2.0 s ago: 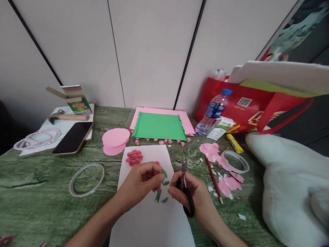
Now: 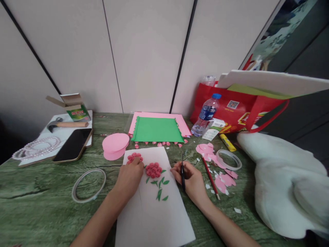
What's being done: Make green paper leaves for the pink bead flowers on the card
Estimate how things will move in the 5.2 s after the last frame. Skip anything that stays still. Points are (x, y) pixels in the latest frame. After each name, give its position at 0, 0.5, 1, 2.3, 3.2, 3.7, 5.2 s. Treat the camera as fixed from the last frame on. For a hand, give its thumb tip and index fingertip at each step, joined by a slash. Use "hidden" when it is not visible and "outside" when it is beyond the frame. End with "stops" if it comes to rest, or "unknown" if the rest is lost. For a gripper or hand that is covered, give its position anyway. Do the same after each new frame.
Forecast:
black-handled scissors: (182, 172) (183, 171) (182, 175) (183, 175) (186, 175) (184, 178) (177, 188)
small green paper leaf: (144, 167) (143, 162) (165, 179) (165, 179) (169, 179) (168, 178) (169, 176)
left hand: (141, 167)/(141, 172) (140, 163)/(142, 166) (166, 182)/(163, 188) (161, 186)/(163, 190) (170, 179)/(168, 182) (168, 172)/(165, 180) (165, 178)/(167, 181)
right hand: (171, 170)/(176, 169) (172, 170)/(177, 169) (168, 182)/(171, 172) (169, 178)/(173, 171) (171, 177)/(176, 172) (168, 181)/(174, 177) (167, 188)/(168, 180)

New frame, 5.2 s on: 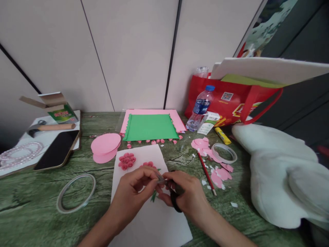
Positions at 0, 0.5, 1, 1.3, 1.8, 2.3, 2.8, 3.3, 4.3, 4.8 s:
black-handled scissors: (171, 190) (171, 191) (172, 190) (172, 190) (182, 177) (185, 176) (177, 172) (177, 172) (176, 180) (179, 175)
small green paper leaf: (160, 179) (160, 179) (161, 179) (161, 179) (157, 177) (165, 180) (151, 182) (148, 183) (159, 186) (162, 181)
left hand: (157, 182)/(159, 185) (158, 181)/(160, 186) (158, 181)/(160, 187) (158, 181)/(161, 187) (157, 176)/(154, 186) (164, 180)/(163, 187) (148, 178)/(153, 179) (142, 184)/(146, 186) (158, 189)/(159, 195) (163, 181)/(161, 187)
right hand: (161, 190)/(161, 182) (160, 194)/(161, 185) (161, 195)/(161, 185) (161, 190)/(161, 185) (165, 182)/(169, 179) (166, 180)/(172, 175) (168, 174)/(170, 170) (169, 174)/(170, 169) (161, 186)/(165, 176) (163, 181)/(169, 175)

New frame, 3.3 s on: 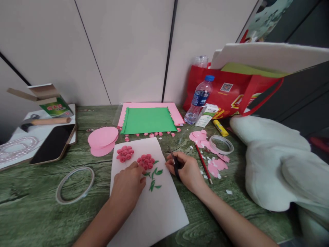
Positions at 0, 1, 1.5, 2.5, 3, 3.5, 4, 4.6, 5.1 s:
black-handled scissors: (175, 163) (173, 170) (177, 166) (167, 182) (166, 187) (166, 188) (166, 188) (166, 189) (167, 186)
small green paper leaf: (146, 174) (156, 176) (160, 172) (153, 166) (153, 170) (152, 171) (152, 171) (152, 174) (153, 168)
left hand: (140, 176)/(144, 177) (155, 179)/(157, 185) (160, 172)/(158, 177) (152, 167)/(148, 173) (154, 171)/(150, 177) (153, 173)/(147, 179) (153, 172)/(149, 176) (153, 174)/(149, 177) (156, 170)/(151, 175)
right hand: (166, 165)/(168, 160) (158, 177)/(162, 167) (160, 172)/(166, 166) (152, 198)/(153, 182) (153, 213)/(155, 191) (154, 210)/(156, 195) (153, 208)/(157, 197) (153, 211)/(158, 200) (153, 202)/(159, 195)

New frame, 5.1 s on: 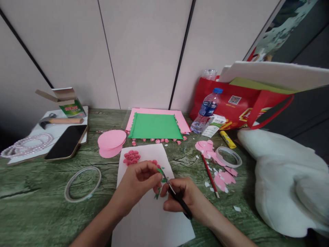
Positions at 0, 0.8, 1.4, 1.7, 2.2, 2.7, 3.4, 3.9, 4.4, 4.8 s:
black-handled scissors: (174, 193) (173, 195) (173, 195) (173, 195) (185, 176) (187, 179) (185, 180) (173, 194) stops
small green paper leaf: (162, 173) (162, 175) (161, 175) (160, 176) (161, 177) (165, 180) (165, 177) (161, 170) stops
left hand: (164, 175)/(160, 179) (165, 176)/(158, 180) (164, 177)/(157, 180) (163, 179)/(156, 180) (164, 180)/(158, 182) (170, 185)/(163, 189) (169, 180)/(163, 184) (164, 172)/(158, 178) (166, 174)/(161, 179) (166, 175)/(159, 179)
right hand: (160, 208)/(165, 202) (160, 212)/(162, 200) (160, 213)/(164, 204) (160, 216)/(164, 207) (171, 177)/(172, 177) (167, 185)/(173, 179) (166, 187)/(171, 182) (160, 214)/(161, 196) (160, 218)/(162, 196) (160, 220)/(162, 197)

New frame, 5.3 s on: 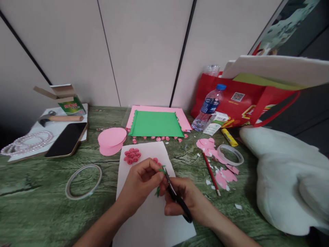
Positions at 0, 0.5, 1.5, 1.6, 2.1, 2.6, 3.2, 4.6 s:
black-handled scissors: (174, 193) (174, 194) (172, 199) (172, 199) (189, 177) (189, 176) (183, 173) (182, 174)
small green paper leaf: (163, 170) (163, 173) (157, 179) (157, 179) (166, 180) (170, 176) (146, 175) (155, 180)
left hand: (168, 173)/(160, 177) (166, 175)/(159, 178) (160, 184)/(153, 184) (160, 185)/(153, 184) (168, 185)/(164, 187) (173, 181)/(171, 182) (140, 177)/(143, 178) (148, 183)/(155, 184)
right hand: (163, 221)/(165, 199) (161, 219)/(165, 203) (159, 227)/(165, 211) (160, 226)/(166, 213) (170, 185)/(175, 173) (171, 181)/(177, 174) (173, 172)/(175, 169) (171, 174)/(174, 168)

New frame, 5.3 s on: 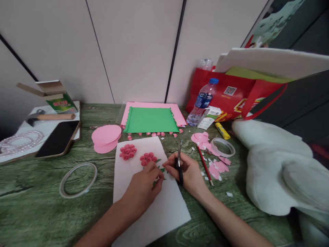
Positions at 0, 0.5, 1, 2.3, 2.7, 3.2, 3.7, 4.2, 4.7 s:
black-handled scissors: (179, 165) (177, 167) (181, 168) (169, 176) (168, 180) (171, 181) (168, 182) stops
small green paper leaf: (162, 171) (160, 170) (163, 169) (153, 166) (153, 165) (154, 164) (155, 162) (157, 163) (157, 164)
left hand: (158, 179)/(162, 182) (160, 171)/(159, 177) (164, 170)/(163, 172) (154, 163)/(151, 167) (155, 164)/(152, 171) (157, 163)/(156, 167) (158, 162)/(156, 169) (160, 166)/(157, 173) (161, 167)/(155, 174)
right hand: (164, 167)/(170, 162) (161, 174)/(166, 168) (163, 173)/(171, 166) (153, 194)/(157, 172) (153, 213)/(156, 179) (159, 200)/(159, 180) (156, 197)/(159, 180) (155, 203)/(160, 184) (156, 207)/(158, 187)

